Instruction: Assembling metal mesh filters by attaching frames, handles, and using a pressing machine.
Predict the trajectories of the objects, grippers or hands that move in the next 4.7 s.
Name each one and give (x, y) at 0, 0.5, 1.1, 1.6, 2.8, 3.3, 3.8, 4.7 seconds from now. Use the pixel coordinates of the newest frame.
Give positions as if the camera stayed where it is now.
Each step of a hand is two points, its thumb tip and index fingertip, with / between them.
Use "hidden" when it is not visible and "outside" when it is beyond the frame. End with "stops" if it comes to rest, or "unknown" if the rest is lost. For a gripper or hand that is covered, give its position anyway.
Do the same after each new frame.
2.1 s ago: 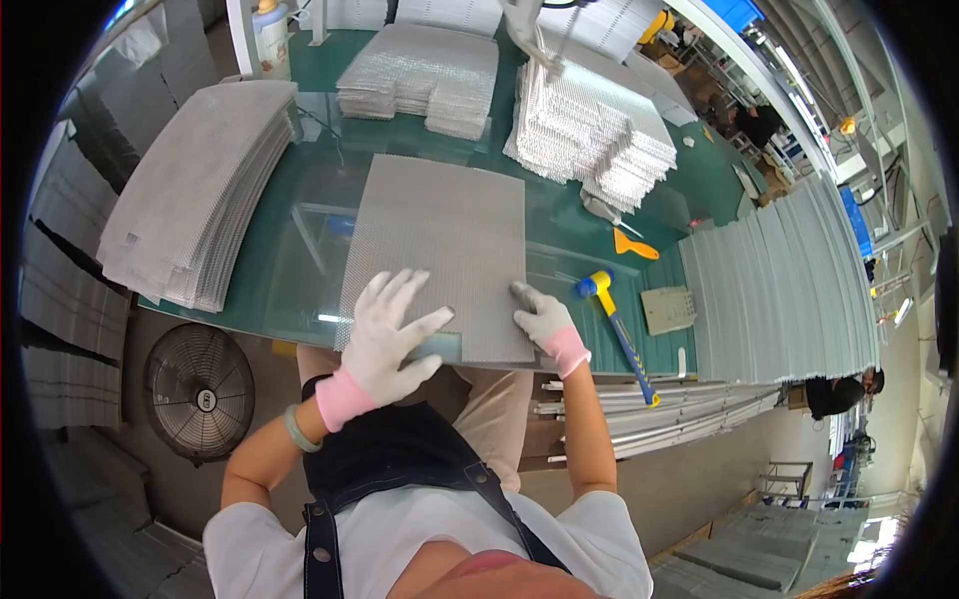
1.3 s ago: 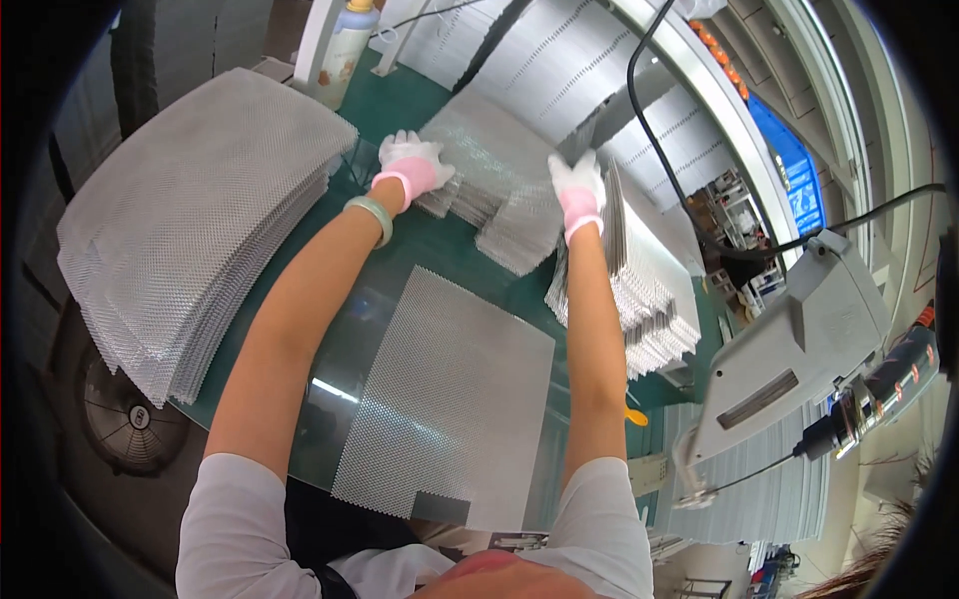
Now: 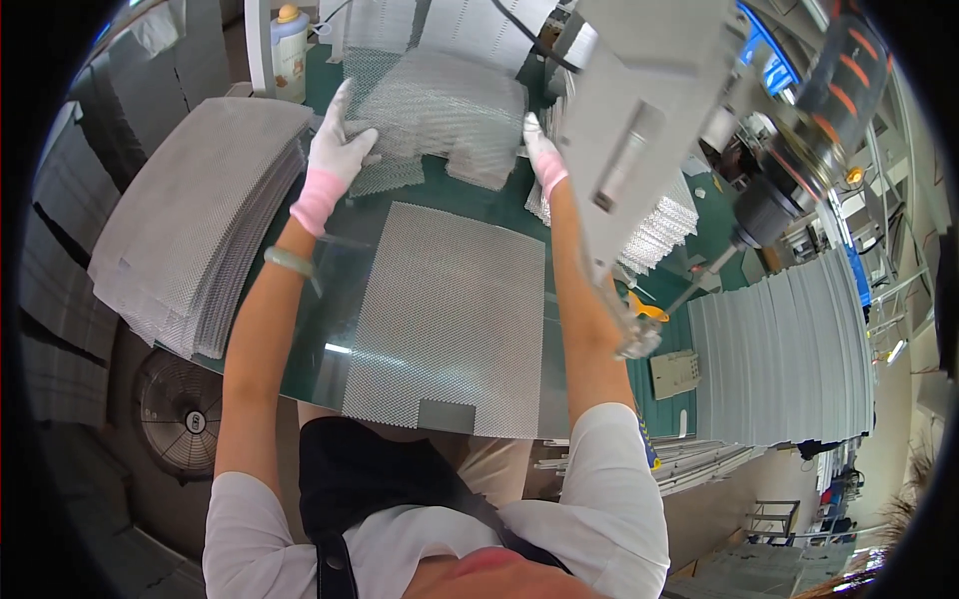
open-weave metal mesh sheet: (437, 112) (414, 163) (465, 324) stops
shiny corrugated metal mesh sheet: (626, 153) (626, 153) (626, 153) (626, 153) (626, 153) (626, 153) (633, 155) (664, 139)
left hand: (374, 132)/(351, 87) (312, 211)/(277, 157) (366, 348)/(348, 279) (371, 359)/(350, 292) (356, 320)/(356, 251) (607, 110)/(580, 103) (600, 132)/(577, 106) (598, 123)/(588, 83)
right hand: (530, 112)/(528, 119) (533, 191)/(542, 157) (520, 406)/(572, 356) (512, 407)/(565, 358) (613, 329)/(641, 310) (657, 169)/(665, 179) (674, 172)/(691, 182) (709, 191)/(712, 184)

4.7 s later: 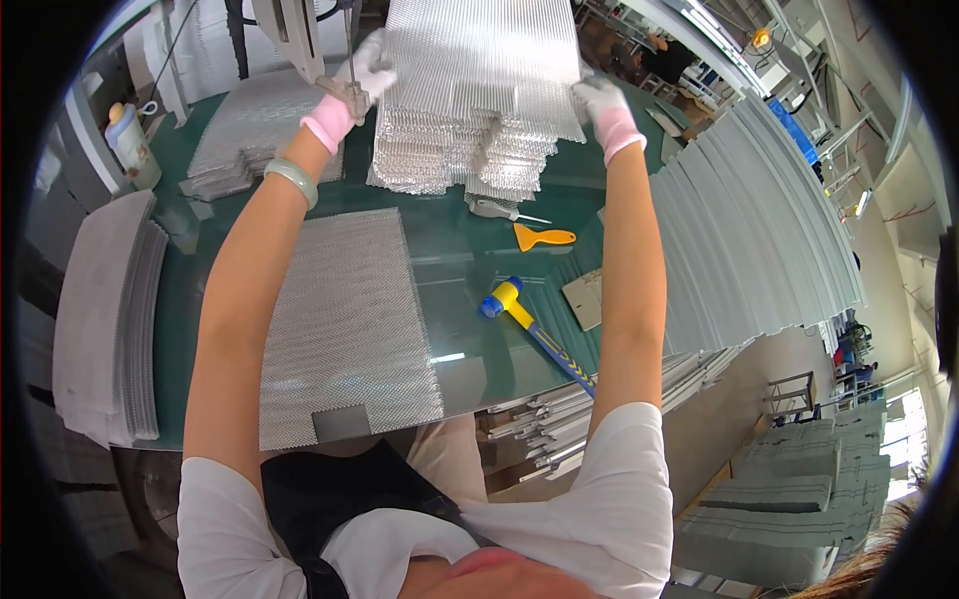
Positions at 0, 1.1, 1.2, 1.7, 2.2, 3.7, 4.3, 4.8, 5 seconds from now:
shiny corrugated metal mesh sheet: (479, 52) (441, 80) (435, 142) (322, 335) (329, 334) (323, 325) (332, 334) stops
gray-beige plastic handle latch: (584, 299) (584, 299) (584, 299) (584, 299) (584, 299) (584, 299) (597, 294) (599, 347) (491, 410)
left hand: (398, 71)/(381, 37) (250, 90)/(290, 68) (310, 119)/(332, 102) (249, 363)/(219, 314) (262, 366)/(238, 321) (330, 427)/(328, 362) (326, 386)/(321, 358) (373, 362)/(379, 320) (383, 372)/(402, 339)
right hand: (565, 86)/(572, 78) (573, 79)/(572, 63) (573, 134)/(575, 108) (420, 378)/(456, 301) (416, 392)/(450, 315) (384, 424)/(344, 371) (582, 309)/(615, 295) (603, 342)/(632, 302) (508, 386)/(519, 360)

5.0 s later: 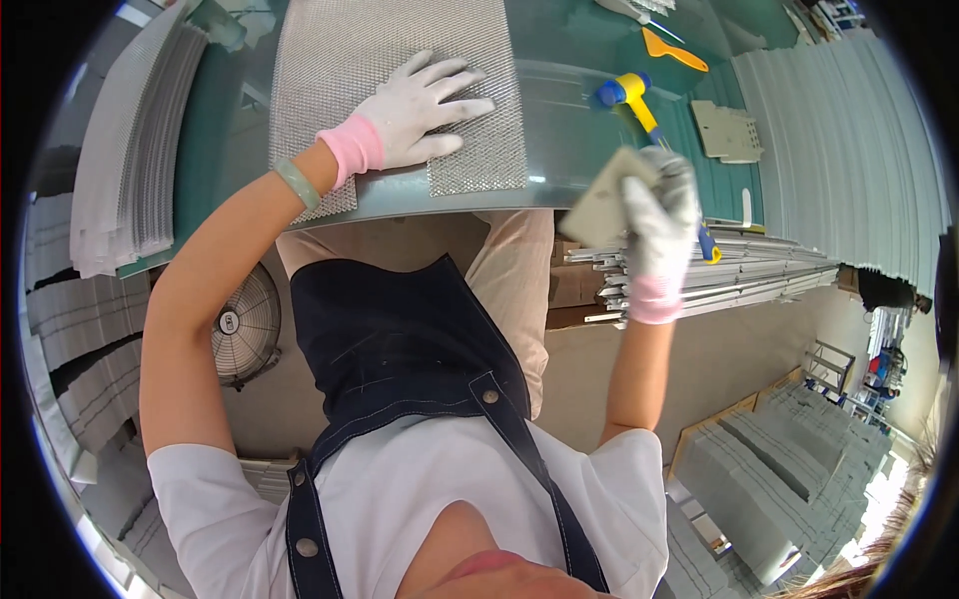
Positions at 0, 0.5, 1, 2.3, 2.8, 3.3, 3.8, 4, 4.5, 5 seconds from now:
shiny corrugated metal mesh sheet: (397, 82) (429, 159) (430, 175) (446, 179) (440, 173) (436, 167) (446, 155) (442, 126) (424, 106) (424, 106)
gray-beige plastic handle latch: (607, 199) (502, 287) (491, 283) (516, 257) (515, 255) (514, 245) (503, 241) (452, 224) (439, 222) (439, 222)
left hand: (458, 141)/(490, 104) (501, 222)/(520, 142) (470, 250)/(486, 206) (491, 234)/(529, 207) (495, 221)/(518, 200) (469, 276)/(526, 192) (474, 248)/(520, 185) (473, 173)/(498, 161) (634, 250)/(628, 235) (623, 292)/(634, 273)
right hand: (625, 183)/(643, 156) (509, 275)/(510, 259) (500, 262)/(506, 252) (530, 238)/(506, 226) (495, 249)/(496, 243) (508, 230)/(507, 216) (476, 227)/(472, 216) (412, 239)/(399, 249) (591, 347)/(578, 332) (659, 304)/(650, 288)

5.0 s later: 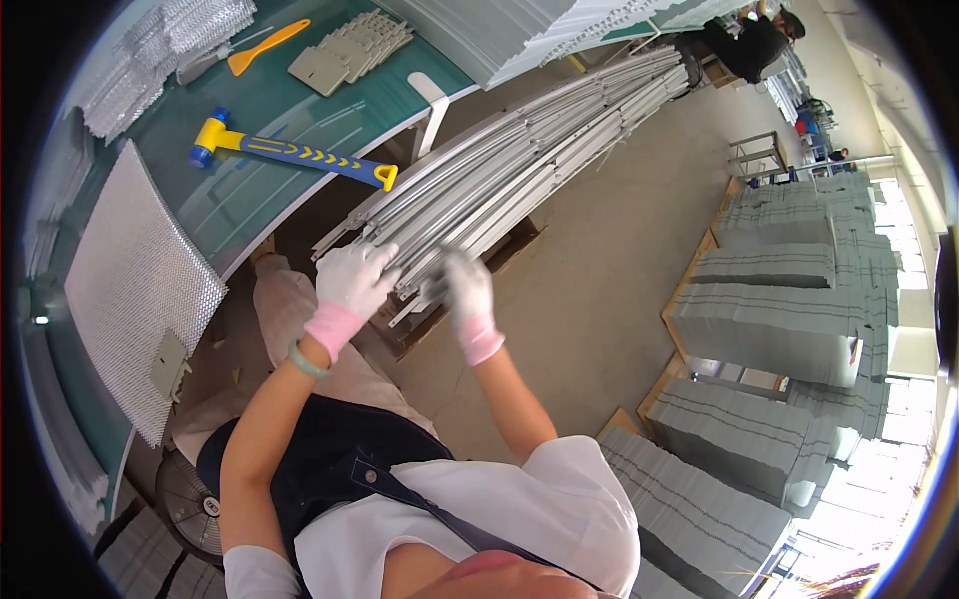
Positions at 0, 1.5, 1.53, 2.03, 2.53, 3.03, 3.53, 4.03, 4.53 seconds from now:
shiny corrugated metal mesh sheet: (138, 285) (138, 285) (138, 285) (138, 285) (127, 293) (145, 358) (150, 353) (138, 370) (145, 383)
gray-beige plastic handle latch: (169, 364) (169, 364) (169, 364) (169, 364) (172, 311) (193, 387) (196, 372) (192, 382) (213, 406)
aluminum frame strip: hidden (310, 485) (321, 477) (350, 390) (347, 399) (360, 396) (363, 388) (339, 410) (339, 418)
left hand: (395, 276)/(390, 251) (110, 484)/(94, 451) (116, 475)/(101, 442) (240, 313)/(270, 312) (213, 250)/(225, 257) (259, 347)/(267, 327) (140, 465)/(142, 457) (156, 438)/(162, 424) (172, 451)/(180, 428)
right hand: (452, 253)/(442, 244) (259, 391)/(241, 327) (245, 383)/(230, 309) (198, 211)/(207, 151) (242, 287)/(252, 300) (246, 299)/(252, 261) (241, 297)/(244, 265) (235, 301)/(239, 270) (252, 312)/(249, 299)

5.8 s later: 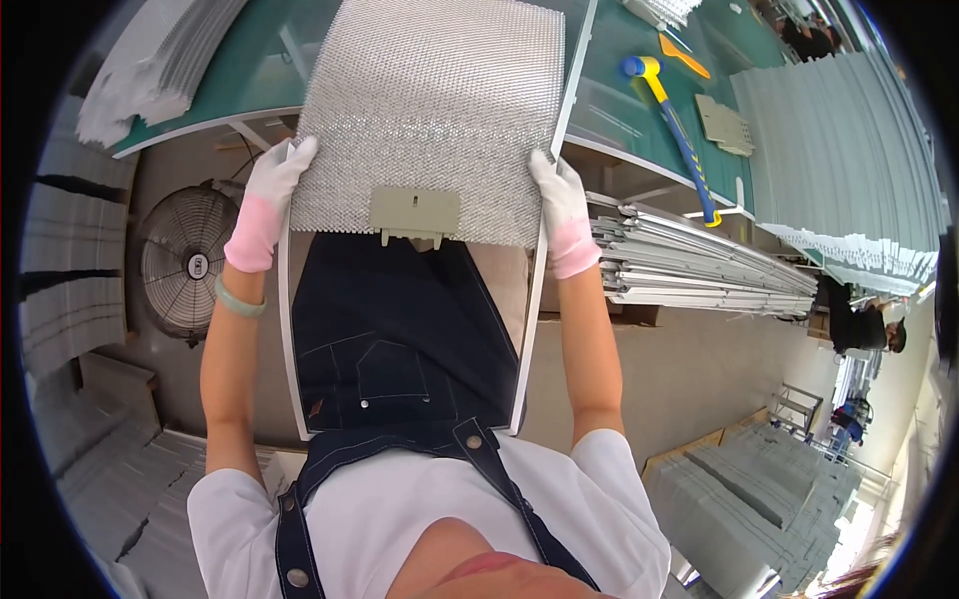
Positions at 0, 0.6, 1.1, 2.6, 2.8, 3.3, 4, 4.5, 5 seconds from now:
shiny corrugated metal mesh sheet: (435, 112) (420, 127) (425, 128) outside outside outside outside (486, 140) outside
gray-beige plastic handle latch: (415, 211) (429, 239) (433, 242) (525, 15) (500, 21) (507, 21) (507, 25) (496, 48) (502, 31)
aluminum frame strip: (535, 299) (543, 307) (549, 301) (684, 26) (658, 21) (658, 30) (655, 19) (674, 183) (665, 57)
left hand: (318, 139)/(330, 148) (328, 164)/(335, 163) (332, 144)/(339, 154) unknown
right hand: (537, 148)/(524, 159) (543, 182)/(535, 174) (549, 165)/(538, 162) outside outside outside outside (594, 103)/(578, 80) (700, 56)/(695, 31)

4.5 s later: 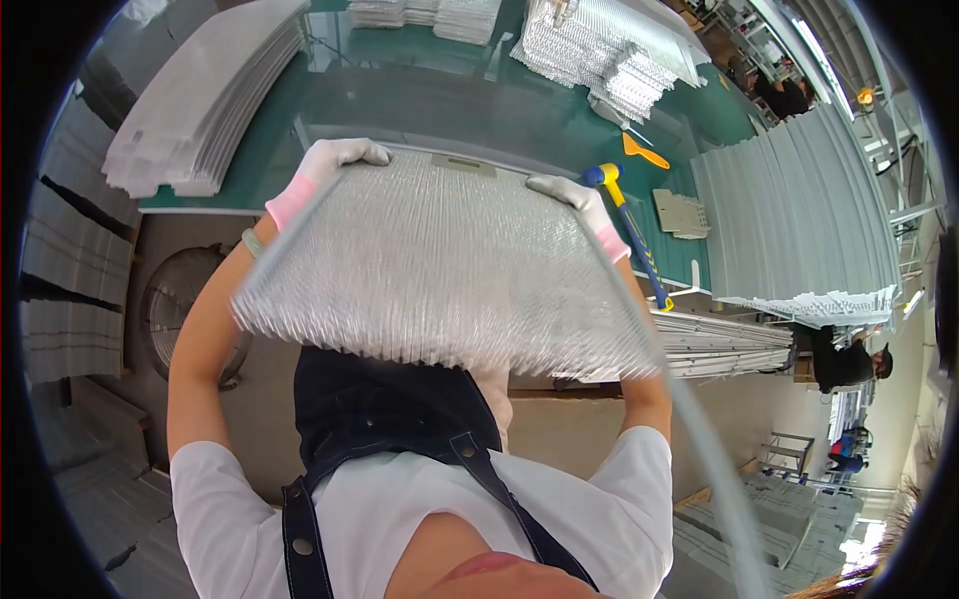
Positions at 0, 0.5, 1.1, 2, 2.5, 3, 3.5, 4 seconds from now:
shiny corrugated metal mesh sheet: (450, 262) (505, 86) (493, 76) (518, 79) (490, 133) (499, 60) (524, 65) (540, 55)
gray-beige plastic handle latch: (463, 165) (465, 156) (467, 141) (476, 150) (473, 140) (470, 128) (491, 151) (514, 141)
aluminum frame strip: (617, 277) (603, 168) (603, 118) (661, 162) (660, 229) (609, 112) (632, 139) (649, 140)
left hand: (374, 167)/(381, 164) (397, 128)/(396, 108) (420, 126)/(373, 64) (385, 109)/(391, 89) (392, 141)/(395, 130) outside outside outside
right hand: (549, 209)/(534, 189) (635, 162)/(630, 140) (623, 48)/(625, 43) (556, 171)/(551, 156) (574, 191)/(567, 165) (628, 53)/(628, 45) (642, 65)/(639, 55) (686, 39)/(709, 26)

